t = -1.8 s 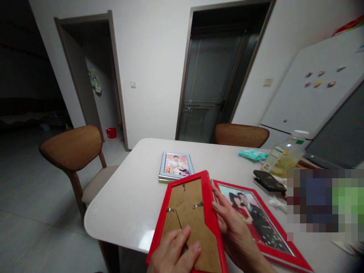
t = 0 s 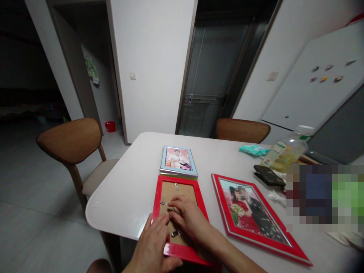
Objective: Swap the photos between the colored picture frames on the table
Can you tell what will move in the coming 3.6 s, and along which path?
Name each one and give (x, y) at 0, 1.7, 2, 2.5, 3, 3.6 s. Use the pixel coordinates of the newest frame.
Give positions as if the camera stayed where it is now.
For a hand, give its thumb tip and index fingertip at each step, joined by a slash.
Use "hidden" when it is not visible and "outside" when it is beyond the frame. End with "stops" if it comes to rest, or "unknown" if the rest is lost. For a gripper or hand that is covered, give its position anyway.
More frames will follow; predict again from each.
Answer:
red picture frame: (181, 218) (185, 216) stops
brown backing board with stand: (180, 214) (164, 205) (136, 204) (133, 205) stops
purple wedding photo with cream paper insert: (183, 157) (183, 157) (183, 157) (185, 208) (156, 200) (160, 207)
right hand: (172, 213)/(167, 210) (179, 211)/(175, 197) (203, 205)/(201, 192) (205, 194)/(207, 178) (207, 200)/(206, 186) (191, 201)/(189, 189)

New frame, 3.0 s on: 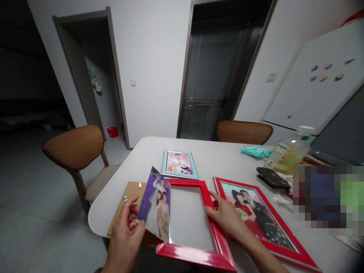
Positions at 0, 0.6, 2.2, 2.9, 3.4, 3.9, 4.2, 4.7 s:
brown backing board with stand: (131, 209) (131, 209) (131, 209) (133, 211) (150, 209) (186, 214) stops
purple wedding photo with cream paper insert: (156, 205) (161, 211) (187, 215) (185, 213) (185, 213) hidden hidden hidden
left hand: (144, 218)/(139, 198) (145, 232)/(146, 213) (182, 241)/(183, 221) (119, 241)/(126, 215) (141, 242)/(143, 217) (178, 245)/(179, 227) (183, 259)/(180, 230) (187, 270)/(180, 245)
right hand: (208, 204)/(207, 190) (192, 205)/(190, 193) (199, 199)/(201, 200) (152, 221)/(153, 208) (165, 234)/(157, 208) (202, 238)/(192, 220) (197, 236)/(189, 222) (195, 260)/(185, 241)

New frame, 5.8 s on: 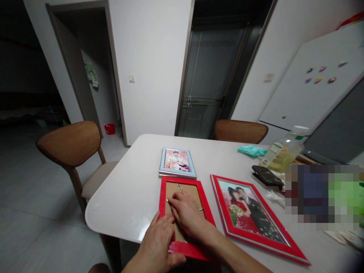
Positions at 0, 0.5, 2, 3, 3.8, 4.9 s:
red picture frame: (184, 214) (186, 214) (248, 201) (244, 190) (242, 192) (242, 192)
purple wedding photo with cream paper insert: hidden hidden (250, 200) (244, 188) (242, 191) (242, 191)
light blue picture frame: (177, 161) (177, 161) (177, 161) (177, 161) (174, 173) (179, 215)
pink portrait photo with cream paper insert: (177, 160) (177, 160) (177, 160) (177, 160) (175, 172) hidden
left hand: (183, 265)/(179, 234) (183, 267)/(178, 239) (246, 229)/(219, 191) (225, 212)/(221, 186) (175, 185)/(172, 178) (184, 261)/(187, 232)
right hand: (173, 204)/(170, 207) (177, 192)/(175, 191) (271, 203)/(266, 192) (249, 182)/(242, 173) (178, 200)/(173, 189) (199, 212)/(194, 198)

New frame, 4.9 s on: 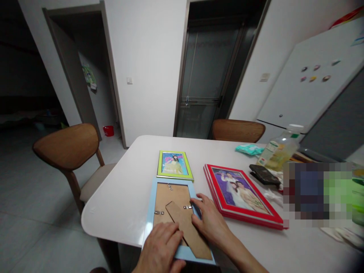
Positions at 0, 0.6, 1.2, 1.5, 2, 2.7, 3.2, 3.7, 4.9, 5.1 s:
tan backing board with stand: (175, 215) (173, 213) (173, 211) (173, 210) (172, 212) (171, 209) (154, 202) (131, 209) (122, 208) (122, 208)
pink portrait photo with cream paper insert: hidden hidden hidden hidden hidden hidden (179, 196) (179, 196) (148, 215) (151, 215)
left hand: (181, 264)/(183, 234) (169, 266)/(165, 241) (168, 262)/(165, 242) (168, 263)/(166, 241) (170, 262)/(166, 242) (169, 262)/(166, 238) (143, 204)/(139, 191) (118, 206)/(118, 194) (126, 228)/(125, 214) (133, 239)/(135, 217)
right hand: (196, 213)/(191, 199) (187, 211)/(181, 202) (169, 221)/(163, 219) (157, 207)/(155, 208) (170, 188)/(168, 188) (178, 223)/(173, 209) (173, 210)/(169, 196) (198, 208)/(196, 191) (201, 206)/(201, 194) (198, 206)/(196, 196)

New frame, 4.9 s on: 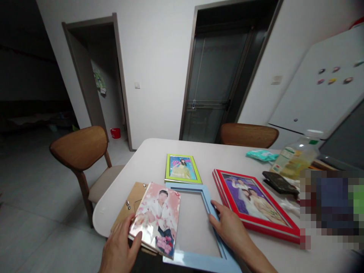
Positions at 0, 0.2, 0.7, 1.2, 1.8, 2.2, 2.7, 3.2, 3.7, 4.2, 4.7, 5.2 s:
light blue picture frame: (192, 223) (192, 222) (193, 224) (192, 225) (191, 222) (191, 222) (191, 222) (191, 222) (190, 218) stops
tan backing board with stand: (134, 209) (134, 209) (134, 209) (134, 209) (134, 209) (138, 211) (132, 214) (188, 220) (190, 216) (188, 212) (189, 215) (187, 216)
pink portrait photo with cream paper insert: (158, 218) (161, 219) (158, 203) (195, 216) (193, 221) (191, 220) (192, 221) hidden hidden hidden hidden hidden
left hand: (137, 230)/(135, 215) (144, 241)/(145, 219) (152, 228)/(158, 207) (169, 221)/(163, 204) (183, 258)/(185, 234) (152, 253)/(158, 223) (125, 238)/(125, 218) (183, 256)/(183, 234) (190, 265)/(185, 238) (182, 265)/(183, 248) stops
right hand: (212, 212)/(211, 200) (209, 212)/(207, 201) (174, 204)/(174, 187) (204, 202)/(202, 189) (200, 206)/(201, 196) (190, 209)/(191, 204) (142, 241)/(136, 218) (218, 250)/(204, 231) (205, 243)/(193, 231) (196, 252)/(187, 249) (204, 206)/(200, 210) (190, 212)/(184, 212)

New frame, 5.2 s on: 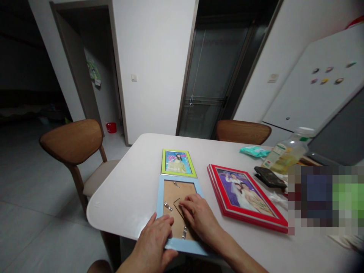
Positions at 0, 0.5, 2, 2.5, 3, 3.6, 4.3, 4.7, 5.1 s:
light blue picture frame: (182, 211) (182, 211) (199, 186) (244, 185) (244, 187) (245, 191) stops
pink portrait photo with cream paper insert: hidden hidden (200, 183) (244, 184) (244, 186) (245, 189) stops
lime green picture frame: (178, 163) (178, 163) (178, 163) (178, 163) (182, 161) (175, 198) (164, 192) (170, 198) (174, 202)
left hand: (173, 257)/(175, 240) (172, 256)/(175, 240) (204, 213)/(186, 188) (235, 204)/(233, 192) (194, 183)/(191, 172) (179, 249)/(183, 222) (158, 213)/(146, 192) (156, 223)/(151, 203) (157, 229)/(153, 208)
right hand: (184, 206)/(178, 205) (170, 207)/(169, 213) unknown

